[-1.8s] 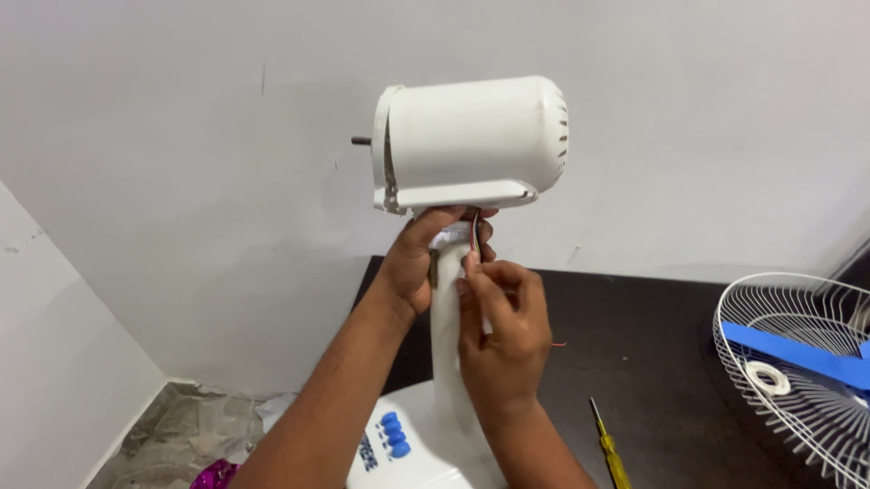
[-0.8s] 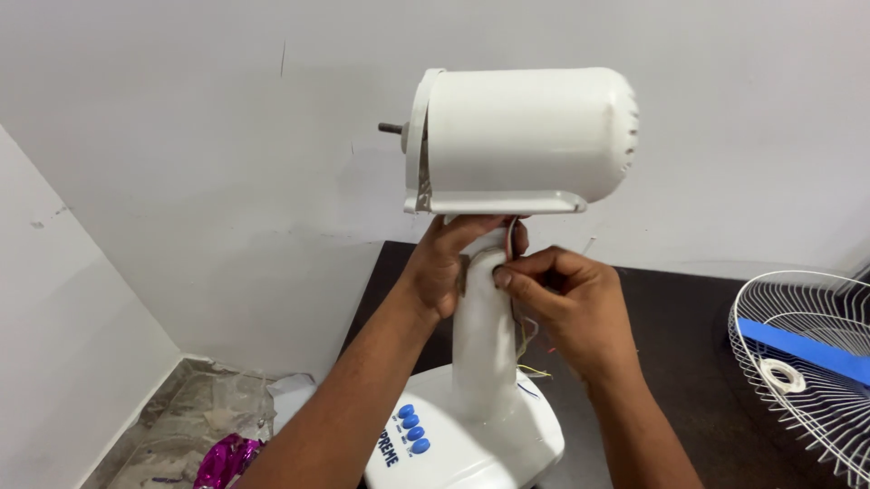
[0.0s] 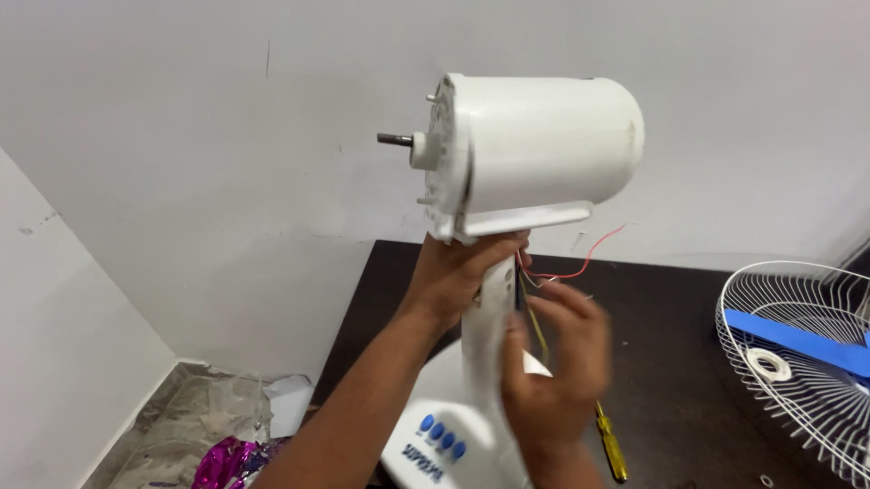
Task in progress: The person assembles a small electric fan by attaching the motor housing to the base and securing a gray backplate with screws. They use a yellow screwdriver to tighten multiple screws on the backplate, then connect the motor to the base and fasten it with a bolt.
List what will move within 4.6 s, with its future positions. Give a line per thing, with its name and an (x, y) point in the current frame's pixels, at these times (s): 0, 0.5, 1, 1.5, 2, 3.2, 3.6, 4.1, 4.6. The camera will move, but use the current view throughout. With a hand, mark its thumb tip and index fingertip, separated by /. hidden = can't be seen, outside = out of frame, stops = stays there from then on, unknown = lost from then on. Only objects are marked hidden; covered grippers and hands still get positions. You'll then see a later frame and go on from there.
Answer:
white fan body with motor housing and base: (489, 285) (494, 296) (503, 294) (499, 301) (481, 321) outside outside outside outside
left hand: (521, 239)/(518, 222) (541, 229)/(531, 250) (501, 225)/(508, 243) (501, 322)/(479, 289) (500, 340)/(470, 260) outside/(477, 466) outside/(473, 467) (505, 484)/(505, 453) outside/(520, 476)
right hand: (513, 320)/(535, 296) (457, 307)/(517, 281) (469, 306)/(522, 267) (507, 329)/(510, 257) (503, 345)/(499, 256) outside/(505, 481) (668, 486)/(671, 455) (742, 434)/(746, 428) (659, 463)/(663, 453)

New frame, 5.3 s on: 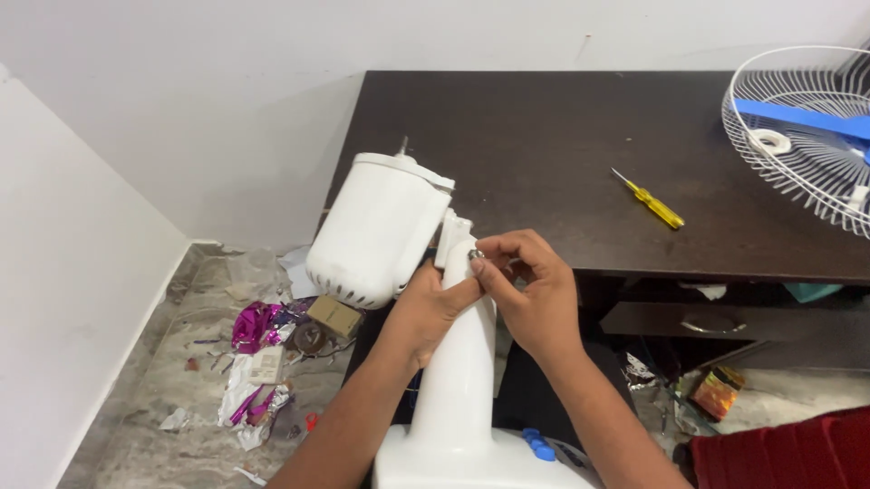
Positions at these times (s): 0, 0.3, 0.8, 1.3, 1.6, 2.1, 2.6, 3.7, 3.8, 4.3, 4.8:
white fan body with motor housing and base: (459, 306) (462, 307) (462, 301) (463, 301) (463, 303) (463, 304) (465, 311) (469, 313) (471, 308) (532, 269) (544, 294)
left hand: (490, 272)/(489, 273) (493, 278)/(492, 279) (495, 291)/(491, 278) (488, 296)/(481, 275) (489, 297)/(482, 276) (489, 298)/(478, 277) (488, 295)/(480, 278) (502, 339)/(473, 269) (502, 338)/(474, 269) (551, 338)/(527, 249) (571, 346)/(531, 263)
right hand: (474, 263)/(477, 252) (476, 262)/(475, 251) (485, 273)/(484, 255) (487, 285)/(484, 260) (482, 288)/(479, 267) (481, 293)/(480, 271) (481, 288)/(489, 266) (506, 303)/(459, 307) (504, 305)/(457, 312) (576, 295)/(524, 272) (583, 298)/(546, 284)

